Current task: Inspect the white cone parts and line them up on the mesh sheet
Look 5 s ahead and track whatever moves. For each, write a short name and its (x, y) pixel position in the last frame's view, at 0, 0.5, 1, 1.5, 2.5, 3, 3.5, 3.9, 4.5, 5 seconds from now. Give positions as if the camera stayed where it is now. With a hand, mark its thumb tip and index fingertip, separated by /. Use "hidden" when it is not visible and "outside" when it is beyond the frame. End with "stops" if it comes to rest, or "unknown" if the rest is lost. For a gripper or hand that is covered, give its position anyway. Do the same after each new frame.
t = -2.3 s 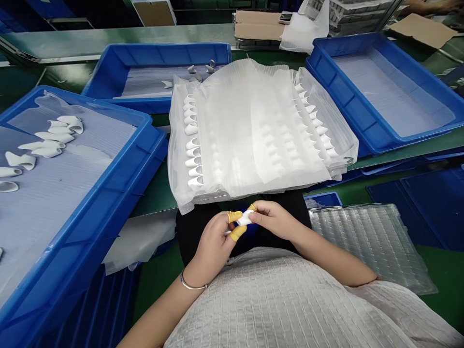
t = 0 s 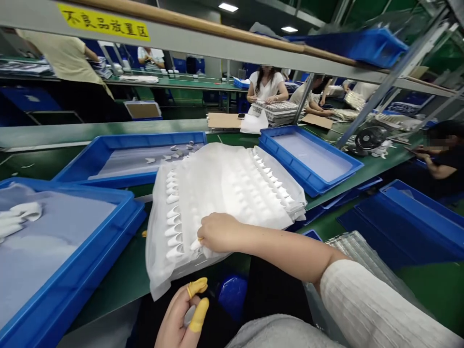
white cone part: (196, 245) (198, 235) stops
white cone part: (190, 315) (207, 311) (226, 282) (232, 282) (229, 282) (231, 284) (228, 283) (229, 283) (228, 285) (230, 288)
left hand: (204, 299)/(204, 287) (219, 282)/(220, 277) (229, 291)/(219, 265) (233, 296)/(231, 292) (229, 292)/(225, 287) (229, 293)/(226, 292) (228, 292)/(224, 287) (227, 293)/(223, 287) (227, 294)/(224, 287) (228, 295)/(224, 302)
right hand: (202, 241)/(204, 243) (212, 302)/(222, 294) (229, 275)/(235, 283) (225, 292)/(237, 282) (234, 292)/(228, 269) (232, 258)/(233, 280) (233, 292)/(227, 272) (232, 282)/(230, 279) (231, 285)/(231, 282) (232, 296)/(227, 284)

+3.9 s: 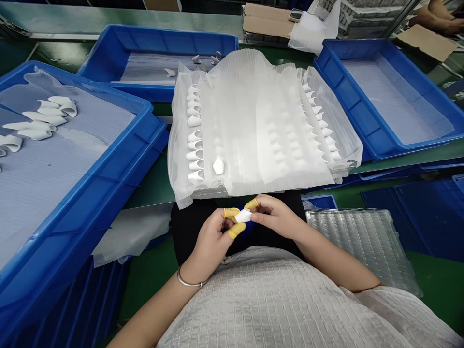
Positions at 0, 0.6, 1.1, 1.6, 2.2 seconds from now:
white cone part: (244, 216) (243, 217) (244, 220) (247, 238) (228, 149)
left hand: (241, 223)/(237, 217) (241, 223)/(238, 217) (242, 224)/(237, 228) (231, 239)/(235, 229) (217, 166)/(219, 166)
right hand: (248, 216)/(246, 213) (247, 219)/(246, 215) (246, 228)/(242, 216) (250, 230)/(253, 228) (233, 147)/(235, 152)

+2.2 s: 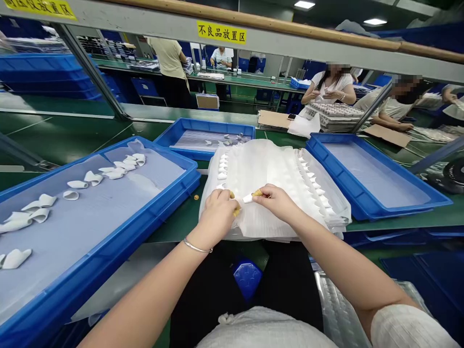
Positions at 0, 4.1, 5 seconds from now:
white cone part: hidden (243, 268) (260, 252)
right hand: (252, 197)/(253, 201) (244, 278)/(257, 271) (263, 244)/(270, 262)

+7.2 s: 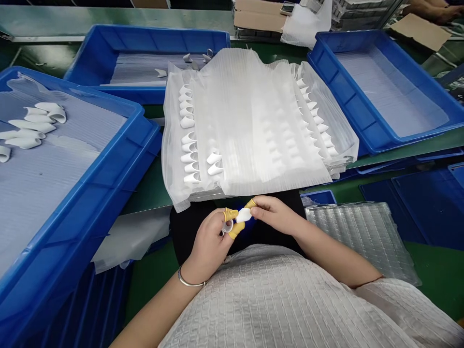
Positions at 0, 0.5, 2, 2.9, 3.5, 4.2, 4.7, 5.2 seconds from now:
white cone part: (244, 215) (243, 215) (241, 215) (243, 217) (247, 224) (210, 148) stops
white cone part: (228, 226) (228, 224) (226, 225) (225, 225) (234, 235) (208, 221) (221, 219) (241, 217)
white cone part: hidden hidden hidden hidden hidden (203, 235) (211, 232) (227, 232)
left hand: (238, 221)/(236, 222) (241, 221)/(237, 215) (240, 221)/(237, 215) (240, 222)/(237, 214) (235, 232)/(238, 238) (216, 225)/(213, 211) (231, 224)/(231, 212) (242, 226)/(236, 222)
right hand: (249, 207)/(248, 216) (244, 222)/(242, 210) (247, 222)/(242, 207) (244, 219)/(244, 216) (246, 217)/(246, 219) (217, 141)/(220, 150) (224, 216)/(240, 219) (231, 225)/(248, 220)

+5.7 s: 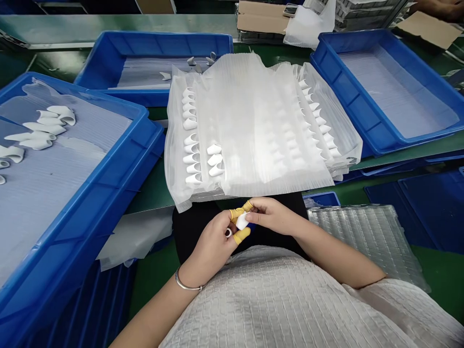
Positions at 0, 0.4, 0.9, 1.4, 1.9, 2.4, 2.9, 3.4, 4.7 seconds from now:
white cone part: (242, 220) (240, 215) (243, 218) (240, 216) (242, 215) (243, 218) (242, 218) (251, 243) (213, 140)
white cone part: (228, 232) (223, 230) (225, 232) (221, 230) (221, 230) (223, 231) (221, 230) hidden (233, 211)
left hand: (245, 227)/(241, 219) (241, 223)/(237, 219) (241, 226)/(235, 230) (238, 223)/(235, 219) (238, 223)/(236, 218) (239, 224)/(238, 221) (240, 223)/(238, 222) (241, 244)/(240, 247) (229, 209)/(238, 206)
right hand: (244, 216)/(244, 217) (246, 221)/(238, 208) (246, 198)/(245, 215) (244, 223)/(240, 213) (244, 218)/(245, 217) (246, 212)/(251, 221) (243, 226)/(244, 217) (251, 235)/(254, 233) (237, 214)/(244, 221)

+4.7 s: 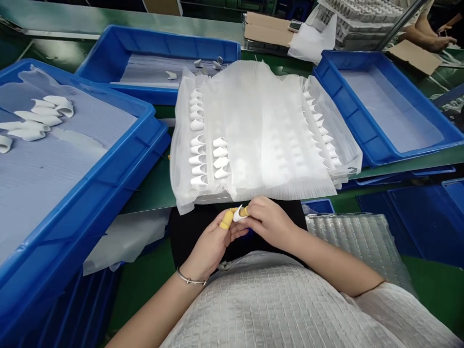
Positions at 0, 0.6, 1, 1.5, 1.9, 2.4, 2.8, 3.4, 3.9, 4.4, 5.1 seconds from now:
white cone part: (239, 215) (248, 225) (250, 223) stops
left hand: (235, 213)/(242, 210) (250, 233)/(246, 228) (251, 234)/(248, 221) (246, 226)/(240, 221) stops
right hand: (243, 218)/(248, 226) (244, 217)/(255, 224) (254, 213)/(253, 221) (250, 229)/(244, 212) (251, 205)/(250, 222) (250, 224)/(247, 218) (250, 219)/(252, 225) (251, 219)/(251, 224) (249, 227)/(245, 215) (250, 227)/(246, 219) (249, 226)/(247, 221)

